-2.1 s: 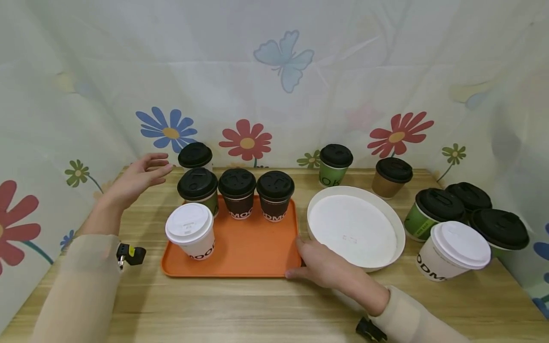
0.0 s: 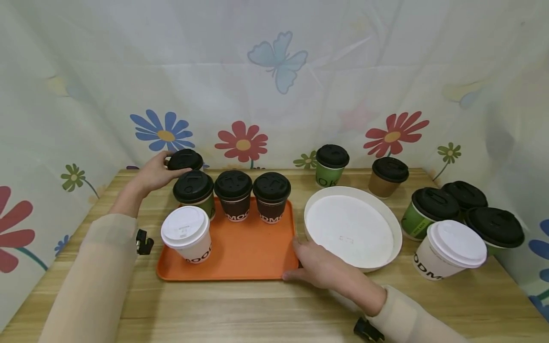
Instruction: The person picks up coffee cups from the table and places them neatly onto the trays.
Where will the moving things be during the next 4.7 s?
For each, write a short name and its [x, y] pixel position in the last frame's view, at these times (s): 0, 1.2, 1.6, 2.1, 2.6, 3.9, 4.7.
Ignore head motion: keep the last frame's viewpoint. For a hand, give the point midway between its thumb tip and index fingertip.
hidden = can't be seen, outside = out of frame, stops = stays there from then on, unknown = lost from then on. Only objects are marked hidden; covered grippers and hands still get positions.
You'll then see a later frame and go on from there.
white paper cup with black lid: [185, 162] [169, 166] [160, 169] [145, 167] [140, 156] [218, 194] [247, 239]
left hand: [189, 161] [171, 157] [161, 158] [142, 155] [134, 145] [223, 182] [256, 227]

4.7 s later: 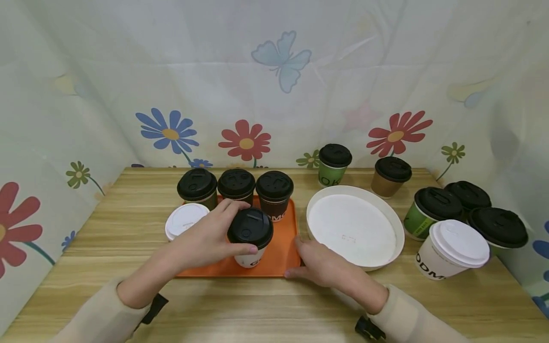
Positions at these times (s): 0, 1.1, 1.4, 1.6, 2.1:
white paper cup with black lid: [250, 237] [240, 227] stops
left hand: [259, 225] [247, 219] [243, 213] [228, 199] [185, 178]

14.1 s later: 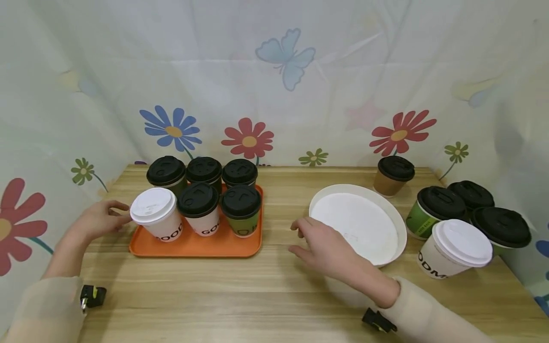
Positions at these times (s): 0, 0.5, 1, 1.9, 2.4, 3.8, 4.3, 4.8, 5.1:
left hand: [139, 211] [116, 200] [145, 189] [271, 219] [305, 234] [316, 232] stops
right hand: [294, 238] [330, 239] [333, 251] [327, 251] [326, 252] [344, 253] [419, 236] [463, 225] [457, 233]

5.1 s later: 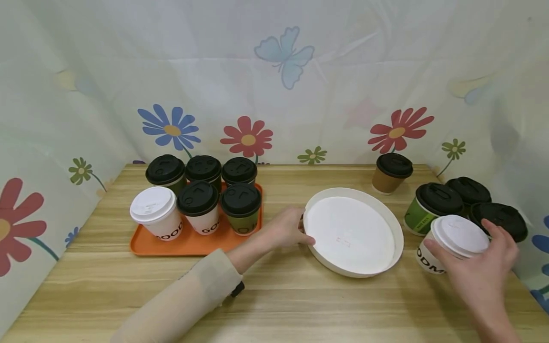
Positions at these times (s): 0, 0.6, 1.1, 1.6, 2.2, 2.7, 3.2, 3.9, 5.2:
white paper cup with white lid: [451, 245] [450, 245] [443, 236] [401, 222] [348, 215] [327, 210] [321, 210] stops
right hand: [455, 229] [457, 232] [451, 225] [408, 213] [351, 206] [331, 200] [326, 200] [355, 206] [433, 220]

